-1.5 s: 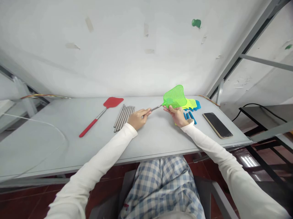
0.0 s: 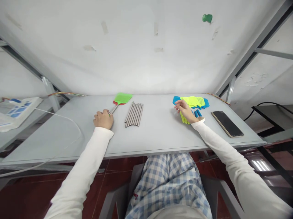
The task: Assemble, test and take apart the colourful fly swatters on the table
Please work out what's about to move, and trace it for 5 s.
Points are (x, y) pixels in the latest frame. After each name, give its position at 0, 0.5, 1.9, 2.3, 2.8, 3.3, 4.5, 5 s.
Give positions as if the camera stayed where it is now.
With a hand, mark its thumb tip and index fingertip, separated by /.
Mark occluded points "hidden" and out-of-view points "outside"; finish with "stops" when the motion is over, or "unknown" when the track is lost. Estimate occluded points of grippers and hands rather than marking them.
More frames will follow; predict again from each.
green fly swatter: (117, 106) (111, 106) (112, 109) stops
yellow swatter head: (188, 100) (188, 100) (188, 100) (188, 100) (188, 100) (188, 100) (196, 97) (182, 95)
yellow handle grip: (182, 118) (182, 118) (169, 115) (170, 109) (169, 107) (168, 109) (142, 117) (141, 116)
metal rod: (140, 115) (140, 115) (157, 106) (153, 103) (152, 104) (155, 105) (167, 111) (168, 108)
left hand: (112, 115)/(108, 112) (107, 115)/(106, 113) (154, 109)/(152, 108) (148, 100)/(145, 103) (147, 102)/(146, 104) (158, 104)/(156, 107) (160, 115)/(162, 113) (161, 112)/(162, 109)
right hand: (176, 105)/(176, 104) (178, 104)/(179, 101) (171, 117)/(170, 115) (173, 111)/(171, 109) (172, 109)/(170, 108) (170, 112)/(166, 108) (195, 100)/(196, 102) (189, 99)/(190, 100)

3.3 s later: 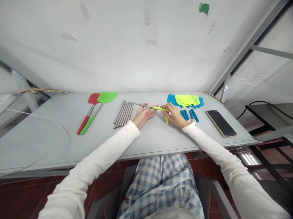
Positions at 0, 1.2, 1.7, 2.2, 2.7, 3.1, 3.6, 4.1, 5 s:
yellow swatter head: (183, 99) (191, 96) (177, 93) (176, 93) (176, 93) (177, 94) (175, 95) (172, 94) (166, 97)
yellow handle grip: (161, 109) (132, 118) (131, 117) hidden hidden hidden hidden hidden (112, 115)
metal rod: (144, 106) (159, 111) (160, 108) (159, 106) (158, 105) (158, 105) (157, 105) (153, 103) (145, 104)
left hand: (150, 103)/(148, 106) (153, 115)/(155, 112) (153, 112)/(155, 109) (152, 111)/(154, 108) (152, 110)/(153, 107) (152, 109)/(153, 106) (151, 109)/(152, 106) (148, 107)/(149, 104) (138, 106)/(140, 104)
right hand: (163, 112)/(160, 108) (190, 99)/(191, 100) (183, 98)/(184, 99) (175, 103)/(176, 99) (174, 104)/(174, 99) (174, 104)/(173, 101) (172, 105)/(171, 102) (178, 98)/(174, 97) (178, 99)/(175, 96)

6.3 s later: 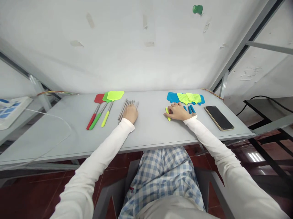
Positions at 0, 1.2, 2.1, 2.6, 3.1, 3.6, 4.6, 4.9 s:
yellow swatter head: (184, 98) (184, 98) (184, 98) (182, 97) (182, 98) (178, 94) stops
yellow handle grip: (168, 114) (166, 105) (161, 108) (147, 107) (144, 102) (134, 105) (133, 110) (133, 112)
metal rod: (137, 106) (147, 102) (146, 104) (142, 93) (153, 92) (159, 104) (159, 101) (160, 102)
left hand: (136, 110)/(135, 108) (145, 101)/(142, 100) (156, 106)/(153, 105) (145, 97)/(149, 96) (150, 102)/(152, 98) (152, 106)/(156, 104) (152, 106)/(155, 101) (152, 107)/(155, 102)
right hand: (165, 114)/(171, 114) (168, 106)/(169, 106) (163, 110)/(165, 109) (179, 102)/(182, 98) (179, 102)/(182, 101) (189, 90)/(186, 92) (174, 98)/(174, 95) (174, 99)/(173, 94)

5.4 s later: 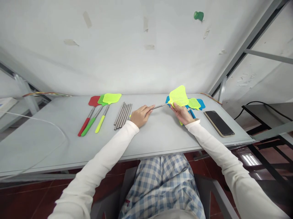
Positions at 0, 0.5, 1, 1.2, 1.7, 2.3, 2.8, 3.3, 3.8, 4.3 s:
yellow swatter head: (179, 96) (179, 96) (180, 100) (179, 100) (165, 93) (116, 97) (120, 98) stops
yellow handle grip: (130, 116) (130, 117) (131, 119) (130, 118) (114, 122) (112, 122) stops
yellow handle grip: (181, 123) (181, 123) hidden hidden hidden hidden (181, 125) (170, 118) (169, 114) (169, 113)
metal rod: (159, 106) (159, 107) (160, 108) (160, 108) (146, 105) (129, 108) (116, 109) stops
metal rod: (129, 113) (129, 113) (129, 113) (129, 113) (129, 113) (129, 113) (132, 109) (143, 112) (147, 104) (147, 104)
left hand: (151, 111)/(154, 106) (151, 111)/(154, 106) (149, 114)/(156, 108) (149, 114)/(156, 109) (138, 109)/(141, 105) (115, 114)/(112, 109) (135, 117)/(134, 114) (144, 117)/(142, 110) (153, 106)/(152, 105) (154, 106)/(152, 105)
right hand: (174, 103)/(174, 97) (173, 105)/(173, 99) (171, 107)/(172, 104) (171, 107)/(171, 105) (166, 111)/(163, 107) (172, 110)/(169, 110) (171, 114)/(175, 114) (168, 117)/(170, 116) (167, 113)/(168, 113) (169, 110)/(168, 111)

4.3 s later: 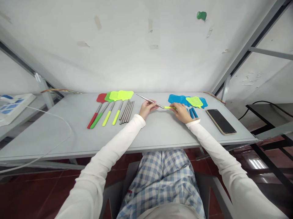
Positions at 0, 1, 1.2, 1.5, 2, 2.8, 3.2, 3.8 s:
yellow swatter head: (195, 102) (195, 102) (195, 102) (195, 102) (190, 101) (179, 95) (180, 93) (180, 92)
yellow handle grip: (169, 108) (168, 107) (168, 107) (165, 109) (151, 107) (147, 109) stops
metal rod: (150, 101) (151, 100) (153, 101) (148, 98) (163, 101) stops
left hand: (157, 103)/(155, 102) (154, 99)/(159, 96) (157, 101)/(163, 100) (157, 100)/(162, 105) (157, 106)/(157, 108) (155, 107)/(156, 105) stops
right hand: (171, 108)/(170, 109) (167, 107)/(168, 107) (166, 108)/(167, 108) (173, 101)/(172, 101) (186, 103)/(191, 101) (181, 97)/(180, 98) (183, 96)/(181, 92) (183, 96)/(182, 92)

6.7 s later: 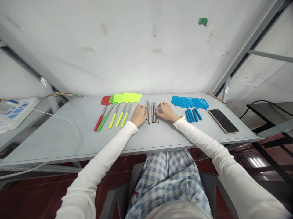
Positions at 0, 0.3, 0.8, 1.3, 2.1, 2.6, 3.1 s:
metal rod: (157, 113) (160, 112) (160, 106) (155, 104) (154, 104) (154, 104) (152, 102)
blue handle grip: (187, 116) (187, 116) (187, 116) (183, 116) (172, 108) (172, 107) (167, 106)
left hand: (146, 112)/(147, 108) (155, 108)/(157, 108) (161, 105)/(161, 108) (153, 99)/(155, 102) (150, 99)/(153, 101) (151, 99)/(153, 101) (157, 102)/(160, 102)
right hand: (155, 112)/(157, 107) (160, 114)/(162, 111) (160, 109)/(161, 109) (182, 115)/(183, 114) (173, 109)/(172, 107) (173, 108)/(172, 107) (166, 107)/(166, 106)

